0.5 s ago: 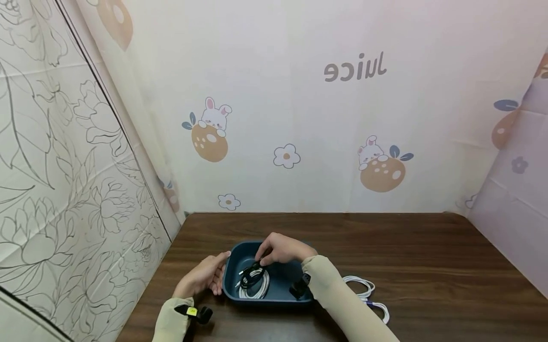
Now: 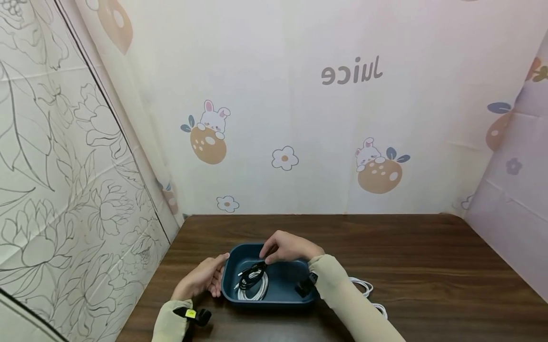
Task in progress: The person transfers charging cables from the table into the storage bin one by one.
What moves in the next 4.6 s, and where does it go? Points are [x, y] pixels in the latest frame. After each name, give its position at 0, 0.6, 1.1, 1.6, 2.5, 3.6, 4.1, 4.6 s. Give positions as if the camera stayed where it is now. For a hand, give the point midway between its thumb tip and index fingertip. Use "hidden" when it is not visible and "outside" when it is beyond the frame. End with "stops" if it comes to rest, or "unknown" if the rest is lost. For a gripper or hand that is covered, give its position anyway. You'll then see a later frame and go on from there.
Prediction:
right hand: [271, 261] [289, 250] [333, 243] [362, 247] [382, 251] [383, 258] [382, 262] [372, 267]

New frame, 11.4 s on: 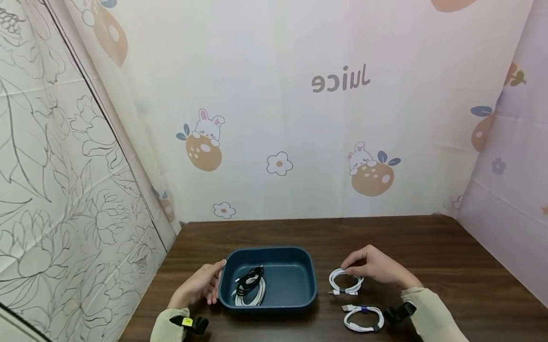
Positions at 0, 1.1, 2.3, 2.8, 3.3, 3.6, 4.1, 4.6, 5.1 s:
coiled white cable: [346, 281] [318, 254] [268, 263] [258, 276] [256, 287] [258, 288] [270, 295] stops
right hand: [355, 272] [326, 246] [276, 254] [266, 266] [262, 277] [261, 279] [262, 275] [269, 267] [289, 255]

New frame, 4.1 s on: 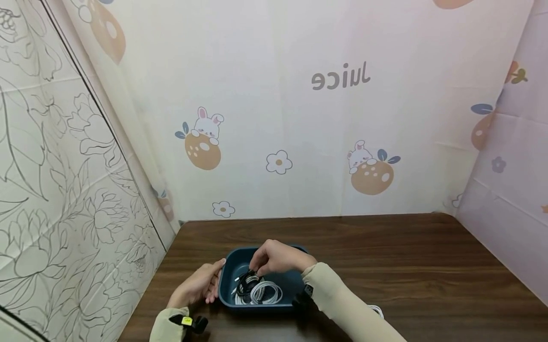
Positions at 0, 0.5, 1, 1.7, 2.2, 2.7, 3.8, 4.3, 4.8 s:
coiled white cable with purple strap: [373, 313] [373, 313] [373, 313] [373, 313] [373, 313] [373, 313] [364, 307] [360, 304] [359, 307]
right hand: [262, 274] [269, 266] [288, 254] [333, 252] [350, 259] [359, 275] [366, 307] stops

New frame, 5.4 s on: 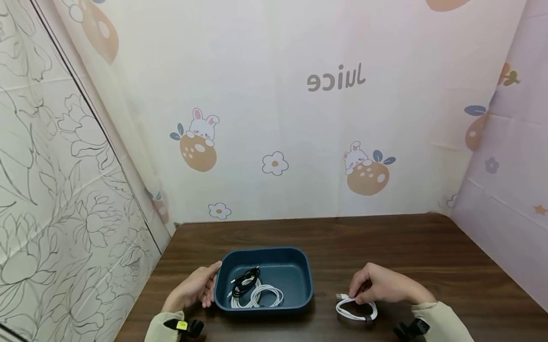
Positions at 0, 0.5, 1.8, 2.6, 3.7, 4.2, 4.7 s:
coiled white cable with purple strap: [356, 308] [359, 302] [339, 274] [303, 255] [268, 267] [257, 272] [254, 275]
right hand: [363, 302] [365, 295] [346, 269] [310, 250] [276, 262] [265, 266] [259, 269]

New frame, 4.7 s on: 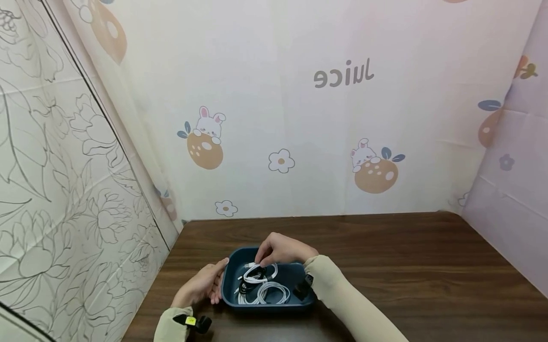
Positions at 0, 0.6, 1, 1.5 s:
coiled white cable with purple strap: [260, 273] [256, 283] stops
right hand: [266, 267] [262, 273] [263, 270] [276, 253]

